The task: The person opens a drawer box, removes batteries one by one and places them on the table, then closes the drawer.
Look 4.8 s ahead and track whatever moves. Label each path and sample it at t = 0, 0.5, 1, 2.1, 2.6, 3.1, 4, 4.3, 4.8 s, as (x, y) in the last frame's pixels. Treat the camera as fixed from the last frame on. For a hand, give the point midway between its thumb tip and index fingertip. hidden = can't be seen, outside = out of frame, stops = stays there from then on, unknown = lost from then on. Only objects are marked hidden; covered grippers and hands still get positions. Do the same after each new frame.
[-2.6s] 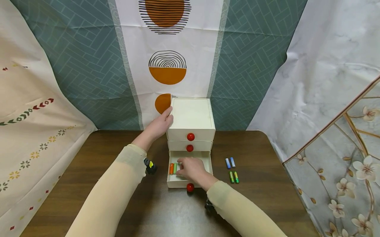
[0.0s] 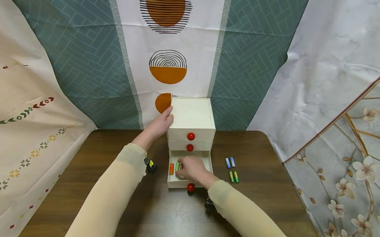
light green battery: (177, 167) (184, 165) (195, 165) (213, 171) (221, 175) (228, 178) (234, 190) (234, 193) (234, 195)
right hand: (177, 172) (182, 166) (192, 167) (211, 172) (221, 176) (227, 179) (232, 191) (232, 195) (232, 197)

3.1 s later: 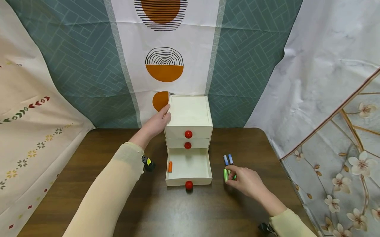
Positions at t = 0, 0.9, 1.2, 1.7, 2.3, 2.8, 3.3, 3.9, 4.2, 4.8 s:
light green battery: (226, 175) (232, 186) (232, 190) stops
right hand: (225, 176) (230, 188) (230, 191) (230, 193) (229, 193) (229, 193) (229, 193) (229, 192) (230, 190) (227, 182)

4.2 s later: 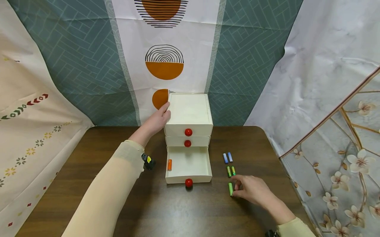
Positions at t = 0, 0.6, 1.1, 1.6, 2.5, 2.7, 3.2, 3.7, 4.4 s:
right hand: (230, 188) (227, 180) (218, 173) (206, 168) (188, 161) (185, 161) (179, 162) (174, 165) (170, 167)

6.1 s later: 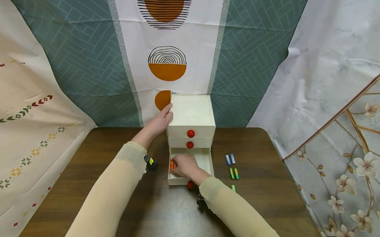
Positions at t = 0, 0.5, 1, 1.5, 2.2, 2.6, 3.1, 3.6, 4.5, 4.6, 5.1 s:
orange battery: (172, 166) (172, 166) (175, 164) (178, 164) (184, 165) (189, 166) (196, 164) (206, 166) (224, 170) (226, 172) (233, 176)
right hand: (170, 169) (171, 169) (175, 169) (177, 168) (182, 166) (187, 167) (194, 167) (204, 168) (222, 172) (224, 173) (231, 176)

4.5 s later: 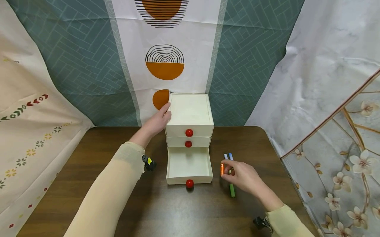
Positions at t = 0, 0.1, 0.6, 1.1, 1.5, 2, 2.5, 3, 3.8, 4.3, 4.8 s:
orange battery: (222, 169) (224, 171) (232, 175) (238, 181) (239, 184) (240, 189) stops
right hand: (220, 171) (222, 172) (229, 175) (235, 181) (236, 185) (236, 189) (236, 191) (235, 192) (235, 191) (234, 185) (225, 182)

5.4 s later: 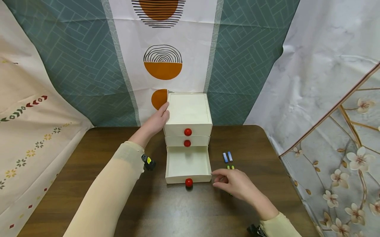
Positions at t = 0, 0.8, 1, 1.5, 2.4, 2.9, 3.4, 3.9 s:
white drawer with red knob: (188, 166) (188, 166) (188, 166) (188, 165) (189, 166) (188, 164) (188, 161) (187, 158)
right hand: (211, 181) (193, 184) (190, 184) (187, 185) (187, 184) (187, 181) (186, 177) (185, 173)

